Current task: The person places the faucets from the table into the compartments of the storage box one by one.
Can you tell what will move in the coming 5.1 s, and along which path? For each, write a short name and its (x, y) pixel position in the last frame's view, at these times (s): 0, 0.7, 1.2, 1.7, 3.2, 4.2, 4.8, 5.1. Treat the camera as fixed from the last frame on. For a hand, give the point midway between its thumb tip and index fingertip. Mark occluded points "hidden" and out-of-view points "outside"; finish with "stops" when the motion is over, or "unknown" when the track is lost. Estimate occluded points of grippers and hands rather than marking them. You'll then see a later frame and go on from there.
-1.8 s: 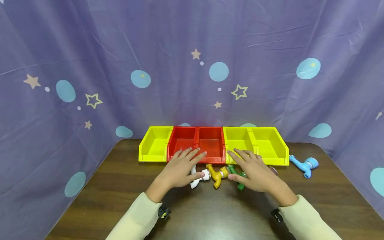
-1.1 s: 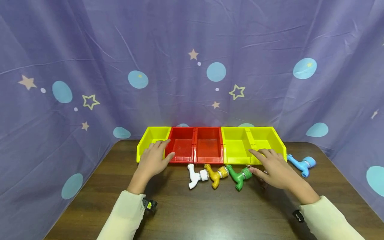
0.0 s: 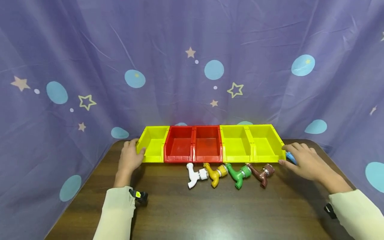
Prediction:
blue faucet: (292, 158) (292, 158) (299, 163) (298, 163) (298, 144) (270, 139) (260, 139) (259, 141)
right hand: (276, 155) (284, 161) (289, 169) (290, 170) (292, 155) (265, 147) (254, 147) (254, 149)

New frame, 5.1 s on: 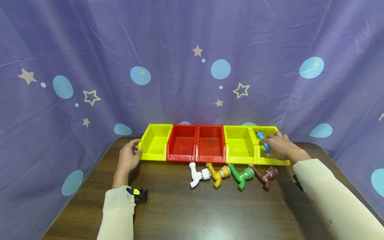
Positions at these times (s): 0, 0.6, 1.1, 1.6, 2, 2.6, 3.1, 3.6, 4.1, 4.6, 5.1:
right hand: (257, 150) (254, 151) (254, 153) (254, 151) (255, 150) (258, 153) (256, 168) (254, 182) (256, 184) (258, 187) (260, 190)

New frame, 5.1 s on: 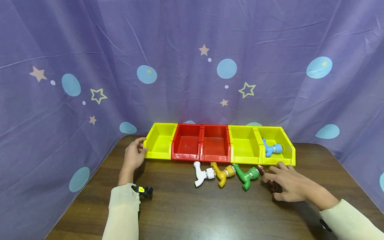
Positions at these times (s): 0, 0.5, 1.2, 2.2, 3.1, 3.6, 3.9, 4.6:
brown faucet: (270, 180) (272, 181) (269, 173) (253, 152) (242, 142) (238, 141) (237, 141) (237, 144)
right hand: (265, 190) (268, 191) (266, 183) (248, 161) (237, 151) (232, 150) stops

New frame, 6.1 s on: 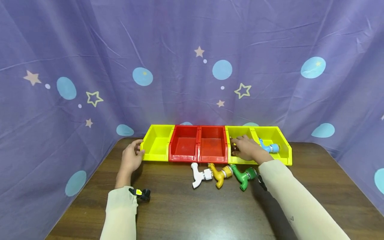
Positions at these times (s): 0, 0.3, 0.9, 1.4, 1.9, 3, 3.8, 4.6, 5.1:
green faucet: (244, 177) (244, 177) (244, 177) (244, 177) (244, 177) (241, 179) (243, 180) (241, 171) (235, 163)
right hand: (227, 148) (228, 148) (233, 153) (232, 160) (233, 170) (233, 186) (236, 188) (236, 180) (229, 172)

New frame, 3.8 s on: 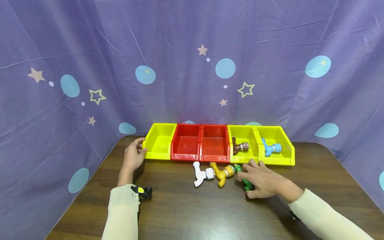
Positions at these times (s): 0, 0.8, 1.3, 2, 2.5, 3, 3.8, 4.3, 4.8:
green faucet: (245, 179) (243, 170) (237, 162) (225, 151) (217, 145) (210, 141) (208, 139) (208, 141) (207, 146)
right hand: (238, 188) (238, 179) (231, 171) (219, 161) (211, 154) (203, 149) (201, 146) stops

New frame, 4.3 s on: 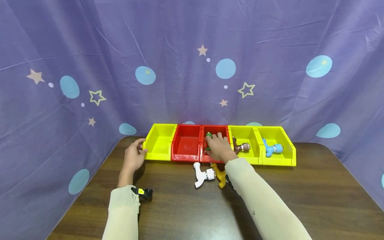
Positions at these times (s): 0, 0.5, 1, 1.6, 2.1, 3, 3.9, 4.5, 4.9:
right hand: (202, 147) (201, 148) (202, 147) (202, 145) (202, 147) (209, 144) (231, 149) (249, 146) (264, 143)

